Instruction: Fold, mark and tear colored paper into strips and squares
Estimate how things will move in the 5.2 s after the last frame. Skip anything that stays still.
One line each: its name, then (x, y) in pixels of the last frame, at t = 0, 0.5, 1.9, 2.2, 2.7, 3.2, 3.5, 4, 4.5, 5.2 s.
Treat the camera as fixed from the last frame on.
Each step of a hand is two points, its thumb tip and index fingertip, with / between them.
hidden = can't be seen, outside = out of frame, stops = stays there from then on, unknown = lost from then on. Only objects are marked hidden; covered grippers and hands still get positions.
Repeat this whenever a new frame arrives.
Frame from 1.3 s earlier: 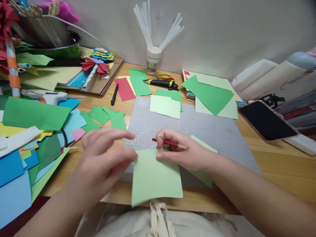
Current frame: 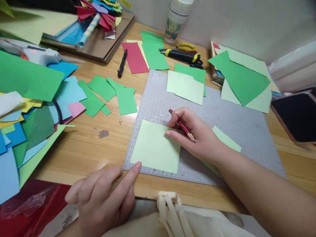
red and black pencil: (183, 126) (180, 128) (179, 127) (179, 127) (179, 127) (178, 126) (178, 126) (177, 126) (177, 124) (205, 147)
left hand: (123, 179)/(135, 167) (124, 183)/(134, 168) (124, 184)/(133, 167) (124, 184)/(132, 167) (125, 183)/(132, 167) (124, 183)/(132, 167) (125, 182)/(131, 167) (131, 181)/(137, 171) (160, 200)/(156, 164) (149, 183)/(162, 170)
right hand: (168, 133)/(172, 127) (166, 134)/(170, 129) (164, 134)/(169, 129) (164, 134)/(169, 129) (165, 134)/(169, 129) (165, 133)/(169, 129) (165, 134)/(169, 129) (167, 132)/(168, 127) (169, 131)/(169, 126) (192, 148)/(177, 143)

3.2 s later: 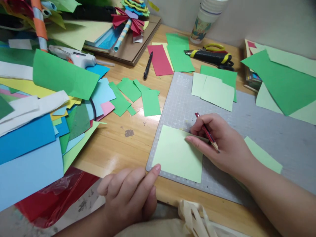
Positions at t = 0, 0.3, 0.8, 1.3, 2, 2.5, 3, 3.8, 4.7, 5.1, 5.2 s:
red and black pencil: (207, 132) (207, 132) (205, 132) (204, 129) (246, 160) (241, 180) (246, 158) (237, 185) (227, 197) (232, 197) (228, 196)
left hand: (148, 183)/(155, 168) (149, 181)/(154, 168) (154, 182)/(160, 173) (186, 208)/(180, 168) (170, 187)/(185, 176) (166, 182)/(184, 174) (164, 178)/(183, 174) stops
right hand: (190, 138)/(196, 134) (190, 138)/(196, 133) (192, 137)/(196, 132) (195, 136)/(196, 131) (229, 159)/(208, 150) (220, 173)/(209, 171) (238, 160)/(259, 129) (216, 181)/(218, 182) (207, 188)/(213, 195) (209, 189)/(218, 197) (207, 187)/(216, 195)

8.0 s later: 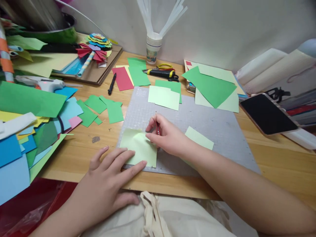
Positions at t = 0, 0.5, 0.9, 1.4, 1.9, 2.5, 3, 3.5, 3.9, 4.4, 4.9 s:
light green paper square: (139, 148) (138, 147) (137, 149) (150, 151) (196, 118) (216, 124) (217, 127) stops
light green paper square: (198, 141) (198, 141) (198, 141) (198, 141) (198, 141) (198, 152) (199, 165) (147, 162) (140, 153) (136, 147) (136, 146)
red and black pencil: (159, 127) (175, 127) (180, 134) (185, 134) (226, 102) (232, 106) (212, 120) (181, 142) (170, 130) (158, 121) (157, 120)
left hand: (137, 193)/(144, 165) (135, 139)/(129, 122) (144, 144)/(141, 130) (166, 134)/(163, 136) (173, 118)/(174, 114) (197, 145)/(194, 133) (180, 167)/(181, 172) (115, 157)/(125, 157) (112, 167)/(121, 161) (111, 179)/(119, 170) (112, 180)/(119, 168)
right hand: (147, 136)/(150, 129) (164, 135)/(167, 126) (171, 145)/(170, 138) (174, 143)/(176, 135) (210, 107)/(216, 103) (224, 110)/(228, 109) (197, 129)/(196, 128) (164, 150)/(175, 148) (155, 136)/(164, 134) (146, 129)/(153, 125) (145, 129)/(152, 125)

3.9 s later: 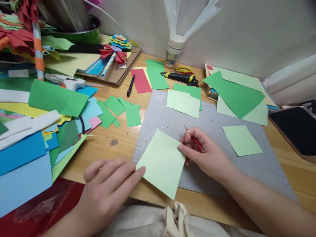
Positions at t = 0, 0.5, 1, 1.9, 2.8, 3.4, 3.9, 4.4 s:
light green paper square: (162, 163) (157, 154) (157, 154) (156, 153) (156, 154) (155, 153) (157, 153) (157, 151)
red and black pencil: (195, 140) (182, 129) stops
left hand: (132, 175)/(142, 169) (128, 187)/(137, 177) (130, 187)/(137, 174) (129, 186)/(136, 173) (128, 185)/(136, 172) (136, 178)/(138, 172) (144, 166)/(139, 178) (150, 165)/(145, 167)
right hand: (178, 144)/(187, 143) (168, 136)/(174, 132) (166, 135)/(174, 132) (166, 136)/(173, 132) (167, 134)/(172, 132) (170, 135)/(172, 132) stops

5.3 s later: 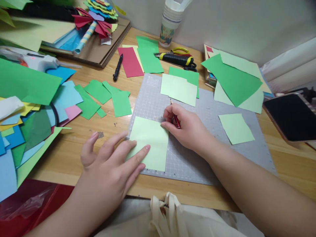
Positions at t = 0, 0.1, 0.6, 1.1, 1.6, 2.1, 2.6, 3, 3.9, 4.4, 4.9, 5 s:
red and black pencil: (176, 117) (176, 117) (176, 117) (176, 117) (176, 117) (176, 117) (181, 111) (145, 113) (144, 117) (145, 118) (157, 103) (162, 99)
left hand: (141, 162)/(148, 149) (140, 161)/(149, 149) (140, 161)/(149, 150) (141, 160)/(144, 150) (141, 161)/(140, 156) (141, 161)/(140, 156) (143, 158)/(144, 141) (143, 157)/(143, 141) (143, 157)/(142, 140) (142, 156)/(143, 140) (142, 158)/(143, 141) (141, 157)/(140, 142)
right hand: (165, 124)/(165, 120) (165, 124)/(166, 120) (165, 124)/(166, 120) (164, 124)/(165, 121) (163, 123)/(165, 121) (163, 124)/(165, 121) (164, 109)/(158, 108) (135, 119)/(135, 119) (136, 124)/(136, 125) (136, 123)/(137, 125) (143, 105)/(143, 107) (149, 97)/(147, 103)

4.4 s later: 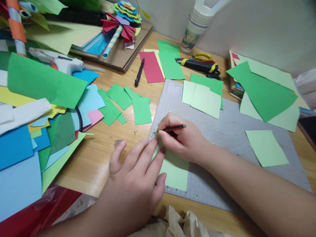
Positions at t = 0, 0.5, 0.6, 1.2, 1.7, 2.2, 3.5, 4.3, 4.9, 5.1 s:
light green paper square: (171, 162) (172, 159) (171, 159) (177, 163) (237, 155) (233, 140) (228, 142) (226, 144) stops
red and black pencil: (171, 129) (189, 116) (195, 111) (214, 141) (271, 213) (258, 137) (249, 119) stops
left hand: (165, 171)/(165, 152) (165, 173)/(165, 154) (163, 172)/(162, 155) (156, 168)/(153, 155) (222, 174)/(222, 177) (219, 153)/(214, 159) (211, 151)/(206, 151) (207, 150)/(207, 152) (204, 143)/(209, 145) (204, 143)/(208, 145)
right hand: (160, 134)/(161, 136) (172, 116)/(171, 118) (180, 109)/(176, 113) (188, 147)/(198, 140) (250, 181)/(233, 175) (262, 136)/(240, 129) (242, 173)/(227, 164) (228, 181)/(211, 170) (227, 181)/(210, 175) (231, 180)/(211, 175)

